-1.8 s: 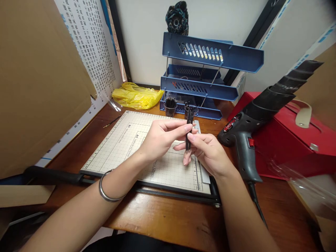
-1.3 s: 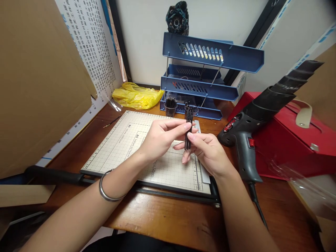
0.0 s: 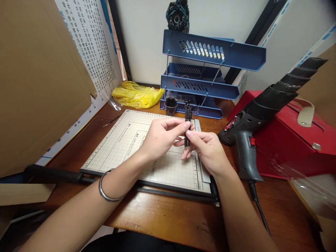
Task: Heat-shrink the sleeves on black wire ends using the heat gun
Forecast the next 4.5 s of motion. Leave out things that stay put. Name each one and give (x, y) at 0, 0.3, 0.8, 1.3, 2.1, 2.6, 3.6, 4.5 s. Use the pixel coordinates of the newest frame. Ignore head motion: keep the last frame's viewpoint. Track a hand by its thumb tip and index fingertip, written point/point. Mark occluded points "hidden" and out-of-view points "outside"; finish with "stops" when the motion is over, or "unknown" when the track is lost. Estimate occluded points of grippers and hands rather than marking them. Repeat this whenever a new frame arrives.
bundle of black wires: (187, 128) (187, 128) (187, 129) (187, 128) (189, 129) (190, 130) (185, 132) (190, 137)
left hand: (197, 125)/(194, 129) (197, 125)/(193, 129) (197, 125)/(194, 129) (198, 122)/(197, 128) (198, 123)/(199, 130) (199, 123)/(198, 121) (187, 113)/(192, 120) (209, 145)/(212, 140)
right hand: (184, 132)/(177, 144) (184, 131)/(178, 146) (184, 131)/(178, 145) (183, 132)/(178, 145) (186, 133)/(185, 149) (187, 136)/(179, 143) (181, 138)/(178, 150) (188, 141)/(181, 156)

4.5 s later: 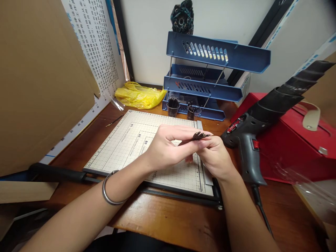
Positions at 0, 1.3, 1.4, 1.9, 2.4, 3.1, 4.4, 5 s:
bundle of black wires: (194, 139) (193, 138) (193, 138) (192, 138) (191, 137) (190, 138) (185, 147) (186, 145)
left hand: (213, 147)/(216, 143) (207, 133)/(216, 142) (206, 133)/(216, 142) (205, 133)/(213, 141) (205, 134)/(213, 135) (204, 132)/(212, 138) (204, 131)/(218, 137) (207, 132)/(221, 144)
right hand: (192, 143)/(184, 157) (187, 147)/(181, 158) (187, 148)/(182, 158) (187, 147)/(183, 154) (188, 147)/(186, 153) (190, 144)/(183, 153) (183, 156)/(180, 167) (185, 153)/(179, 164)

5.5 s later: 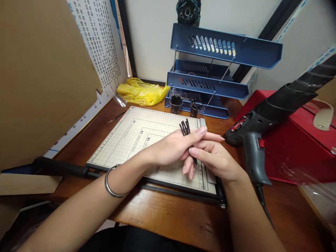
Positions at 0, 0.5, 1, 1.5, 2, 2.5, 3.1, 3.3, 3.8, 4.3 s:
bundle of black wires: (190, 142) (185, 137) (187, 139) (186, 138) (186, 138) (187, 137) (186, 137) (187, 138) (181, 135) (180, 134)
left hand: (209, 126)/(226, 142) (204, 120)/(219, 135) (207, 120)/(217, 135) (208, 119)/(215, 135) (205, 118)/(215, 133) (209, 120)/(218, 132) (209, 120)/(215, 131) (212, 124)/(218, 133) (197, 114)/(224, 138) (198, 117)/(223, 138)
right hand: (188, 151)/(182, 160) (186, 147)/(184, 149) (185, 152)/(186, 151) (184, 148)/(184, 147) (187, 145)/(186, 150) (186, 150)/(184, 160) (188, 146)/(184, 164) (188, 149)/(186, 164) (181, 167)/(176, 156) (177, 159)/(183, 156)

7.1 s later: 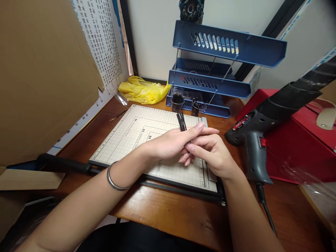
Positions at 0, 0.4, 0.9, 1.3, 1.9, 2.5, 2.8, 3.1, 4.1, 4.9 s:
bundle of black wires: (185, 132) (185, 132) (187, 137) (190, 140) (200, 133) (198, 131) (198, 128) stops
left hand: (208, 121)/(216, 134) (207, 119)/(218, 133) (207, 122)/(218, 132) (215, 130)/(218, 135) (206, 115)/(212, 122) (210, 123)/(219, 122) (207, 120)/(194, 93) (208, 122)/(201, 105) (205, 121)/(200, 110) (208, 121)/(195, 111)
right hand: (184, 147)/(181, 156) (185, 148)/(183, 156) (185, 149)/(180, 158) (187, 148)/(181, 156) (196, 129)/(190, 134) (196, 131)/(187, 139) (193, 131)/(187, 139) (190, 134)/(183, 143) (191, 132)/(184, 139) (192, 131)/(185, 138)

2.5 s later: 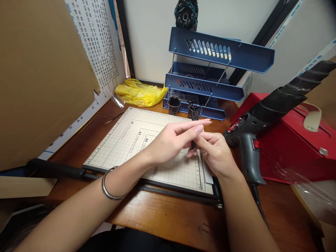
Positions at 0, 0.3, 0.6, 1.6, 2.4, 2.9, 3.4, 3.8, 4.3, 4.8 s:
left hand: (205, 127)/(213, 125) (202, 123)/(189, 97) (203, 125)/(197, 108) (200, 124)/(195, 114) (203, 124)/(191, 115) (192, 112)/(186, 118) (192, 112)/(189, 115) (193, 116)/(191, 114) (201, 121)/(196, 125) (199, 116)/(195, 118)
right hand: (191, 134)/(183, 142) (189, 134)/(183, 142) (186, 137)/(179, 146) (187, 135)/(181, 142) (188, 135)/(181, 141) (185, 137)/(180, 142) stops

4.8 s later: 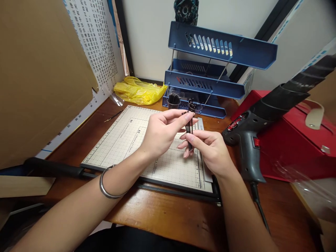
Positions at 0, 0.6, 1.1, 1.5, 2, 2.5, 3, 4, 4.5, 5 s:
bundle of black wires: (190, 132) (189, 132) (188, 133) (188, 133) (187, 132) (187, 132) (186, 132) (191, 129) (190, 129) (214, 116)
left hand: (198, 114)/(195, 116) (197, 113)/(194, 115) (197, 115)/(194, 118) (200, 119)/(194, 118) (193, 111)/(193, 113) (204, 125)/(200, 124) (200, 119)/(196, 123) (195, 117)/(193, 104) (199, 124)/(193, 105) (204, 127)/(194, 121)
right hand: (183, 135)/(180, 140) (183, 137)/(177, 144) (183, 137)/(177, 146) (182, 136)/(175, 145) (183, 136)/(176, 140) (185, 133)/(177, 140) (183, 134)/(175, 138) (186, 131)/(178, 136) (184, 134)/(178, 142) (202, 119)/(191, 120)

